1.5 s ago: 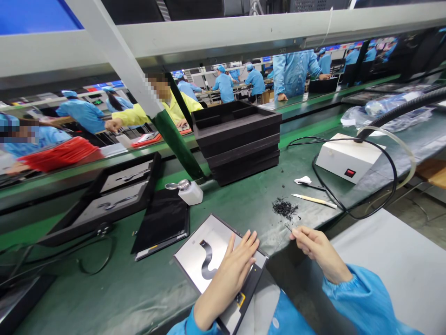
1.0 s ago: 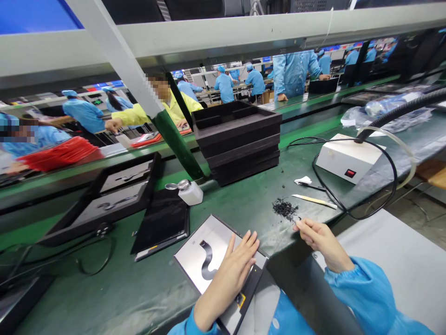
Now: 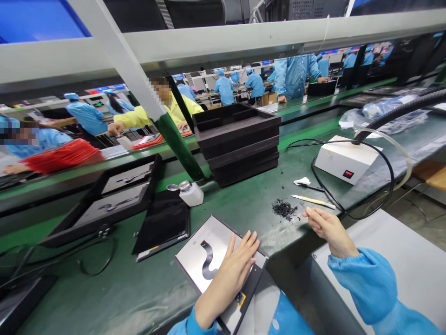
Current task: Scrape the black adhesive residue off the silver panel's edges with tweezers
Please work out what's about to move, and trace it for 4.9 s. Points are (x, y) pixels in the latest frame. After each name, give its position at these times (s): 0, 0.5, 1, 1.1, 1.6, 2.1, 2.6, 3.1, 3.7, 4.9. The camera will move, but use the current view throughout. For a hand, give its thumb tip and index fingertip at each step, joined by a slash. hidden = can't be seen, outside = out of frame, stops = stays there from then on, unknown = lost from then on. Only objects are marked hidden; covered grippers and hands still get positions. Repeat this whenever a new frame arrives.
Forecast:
metal tweezers: (305, 216) (300, 221) (294, 219) (292, 221) (302, 221) (311, 242) (284, 279) (282, 280) (280, 277) (279, 274)
right hand: (305, 207)/(302, 217) (298, 219)/(299, 227) (295, 219)/(293, 224) (292, 221)/(291, 225) (302, 222)/(302, 226) (308, 244)/(306, 247) (283, 282)/(280, 283) (282, 280)/(276, 281) (281, 278)/(274, 282) (276, 271)/(279, 281)

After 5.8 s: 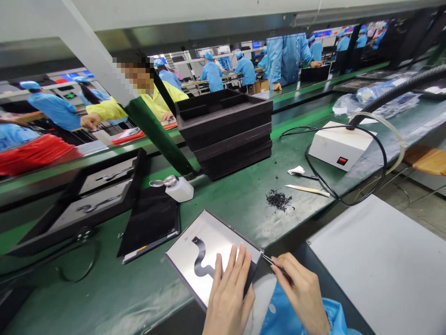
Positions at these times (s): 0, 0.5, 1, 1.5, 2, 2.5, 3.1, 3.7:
right hand: (276, 265)/(269, 268) (276, 265)/(269, 271) (269, 261)/(270, 270) (274, 266)/(272, 271) (275, 265)/(270, 270) (268, 260)/(273, 272) (272, 263)/(272, 270) (274, 264)/(268, 268)

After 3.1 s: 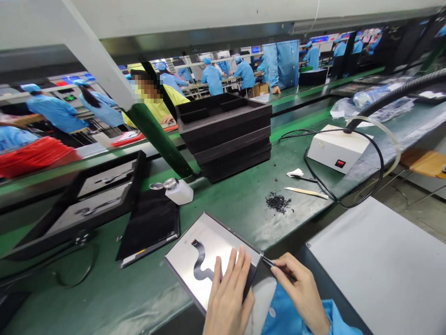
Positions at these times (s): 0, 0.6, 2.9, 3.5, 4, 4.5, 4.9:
metal tweezers: (277, 267) (276, 267) (298, 183) (302, 185) stops
black stick tool with white wipe on its tip: (302, 177) (302, 177) (302, 177) (311, 157) (293, 218) (273, 286) (259, 264)
left hand: (239, 283)/(250, 256) (240, 283)/(251, 256) (217, 297)/(243, 266) (242, 296)/(244, 264) unknown
right hand: (272, 266)/(272, 273) (273, 267)/(268, 271) (298, 176)/(294, 177) (310, 159)/(304, 155) unknown

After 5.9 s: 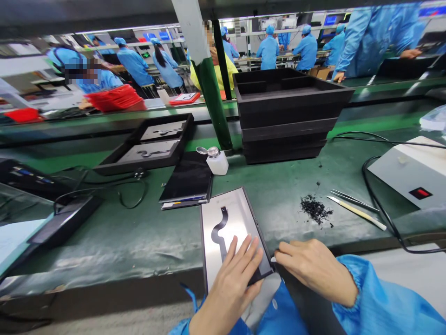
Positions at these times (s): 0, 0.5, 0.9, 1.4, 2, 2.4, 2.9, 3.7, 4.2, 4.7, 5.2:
metal tweezers: (354, 201) (354, 201) (354, 201) (354, 201) (354, 201) (354, 201) (354, 201) (352, 199) (345, 206) (273, 303) (271, 300)
black stick tool with white wipe on its tip: (275, 260) (275, 260) (276, 263) (276, 262) (274, 260) (275, 262) (276, 258) (281, 210) stops
left hand: (257, 272)/(267, 250) (257, 272)/(266, 250) (257, 271)/(267, 248) (257, 271)/(266, 250) (257, 272)/(267, 249) (257, 272)/(265, 249) (257, 273)/(265, 250) (250, 285)/(260, 268) (240, 289)/(255, 272) (236, 292)/(252, 275) (236, 291)/(252, 276)
right hand: (280, 256)/(286, 268) (279, 256)/(287, 268) (277, 255)/(285, 266) (277, 254)/(286, 265) (277, 255)/(285, 263) (275, 255)/(284, 263) (275, 250)/(283, 257) (355, 197)/(349, 201) (342, 218)/(335, 216) (272, 305)/(265, 304) (270, 302)/(265, 305)

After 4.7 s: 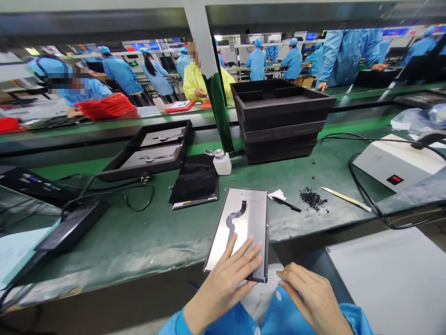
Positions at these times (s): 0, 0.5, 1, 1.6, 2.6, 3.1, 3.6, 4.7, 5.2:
metal tweezers: (286, 276) (283, 274) (282, 276) (281, 280) (278, 276) (278, 276) (278, 277) (286, 271) (315, 258)
left hand: (251, 274)/(264, 257) (251, 273)/(264, 258) (250, 274)/(264, 257) (245, 274)/(267, 276) (247, 274)/(262, 251) (247, 275)/(261, 249) (247, 275)/(262, 250) (257, 277)/(266, 262) (280, 241)/(284, 252)
right hand: (285, 278)/(278, 281) (283, 276)/(277, 282) (277, 274)/(283, 288) (270, 276)/(283, 288) (277, 276)/(287, 281) (276, 277)/(287, 284) (275, 273)/(288, 283) (281, 271)/(288, 282) (311, 258)/(303, 252)

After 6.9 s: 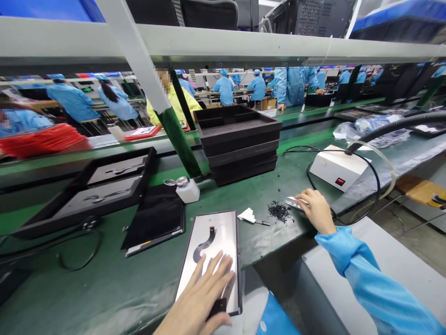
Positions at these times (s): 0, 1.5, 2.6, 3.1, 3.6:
black stick tool with white wipe on its tip: (253, 219) hidden (250, 290) (248, 285) (248, 290)
left hand: (230, 306)/(235, 269) outside (237, 299)/(243, 278) stops

